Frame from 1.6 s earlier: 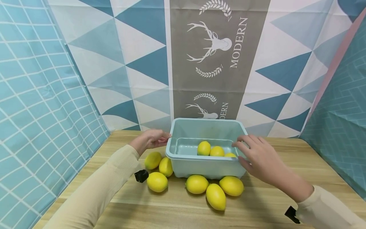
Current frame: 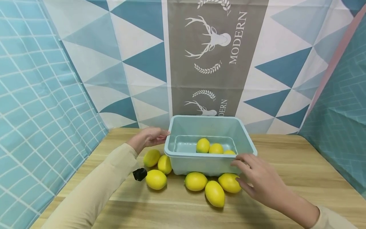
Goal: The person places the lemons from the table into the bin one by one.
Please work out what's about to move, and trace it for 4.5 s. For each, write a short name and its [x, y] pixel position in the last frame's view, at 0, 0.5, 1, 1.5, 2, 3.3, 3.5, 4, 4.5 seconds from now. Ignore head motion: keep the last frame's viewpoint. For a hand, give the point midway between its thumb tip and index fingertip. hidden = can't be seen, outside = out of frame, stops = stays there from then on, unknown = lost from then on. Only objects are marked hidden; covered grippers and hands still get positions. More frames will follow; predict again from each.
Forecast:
yellow lemon: [230, 183] [230, 183] [229, 182] [230, 184] [236, 192] [239, 192] [241, 191] [240, 186] [240, 180]
right hand: [233, 174] [228, 183] [225, 188] [224, 191] [227, 199] [233, 199] [235, 198] [235, 193] [233, 186]

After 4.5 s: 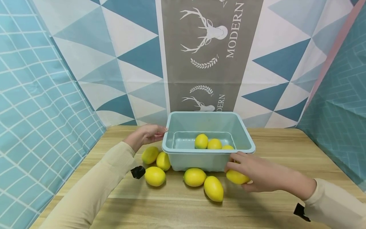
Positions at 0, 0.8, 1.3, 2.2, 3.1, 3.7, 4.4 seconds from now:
yellow lemon: [238, 176] [237, 167] [235, 162] [234, 151] [230, 138] [228, 133] [224, 124]
right hand: [231, 182] [231, 174] [228, 168] [228, 156] [225, 142] [223, 137] [219, 130]

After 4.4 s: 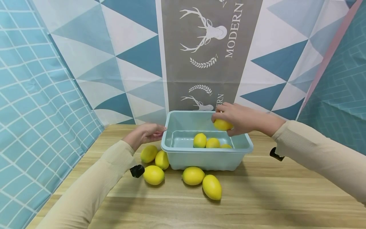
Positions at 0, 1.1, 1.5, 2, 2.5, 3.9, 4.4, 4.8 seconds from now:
yellow lemon: [223, 123] [215, 119] [213, 118] [210, 120] [209, 123] [214, 142] stops
right hand: [218, 129] [211, 124] [209, 123] [206, 125] [205, 128] [205, 127] [205, 130] [207, 135]

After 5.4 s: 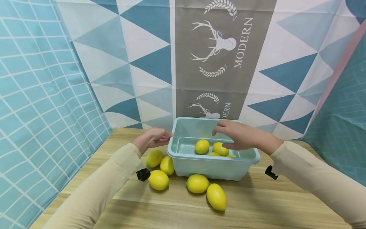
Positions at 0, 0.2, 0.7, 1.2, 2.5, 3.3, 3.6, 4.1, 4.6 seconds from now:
yellow lemon: [217, 197] [217, 197] [217, 197] [217, 197] [217, 197] [217, 197] [217, 197] [222, 198] [233, 200]
right hand: [215, 143] [215, 144] [216, 146] [217, 152] [221, 180] [217, 189] [216, 197] [218, 205] [228, 210]

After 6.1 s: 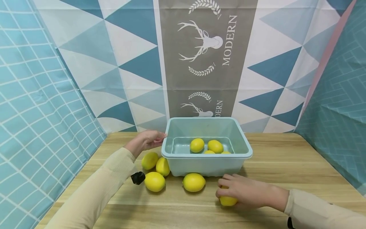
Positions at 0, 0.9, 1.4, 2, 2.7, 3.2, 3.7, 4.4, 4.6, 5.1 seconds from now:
yellow lemon: [228, 197] [229, 190] [230, 189] [233, 189] [237, 186] [236, 184] [234, 180] [232, 172] [233, 169] [232, 163]
right hand: [222, 206] [223, 199] [225, 197] [230, 194] [234, 191] [233, 188] [231, 185] [228, 178] [227, 175] [227, 169]

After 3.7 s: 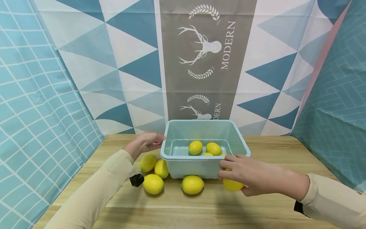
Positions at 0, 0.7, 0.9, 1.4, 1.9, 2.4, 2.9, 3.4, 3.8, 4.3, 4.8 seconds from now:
yellow lemon: [233, 181] [232, 173] [232, 170] [232, 165] [231, 160] [230, 153] [229, 147] [226, 143] [225, 140] [222, 137] [220, 135]
right hand: [230, 187] [228, 180] [227, 177] [226, 171] [226, 165] [225, 159] [224, 154] [222, 150] [221, 146] [219, 143] [217, 141]

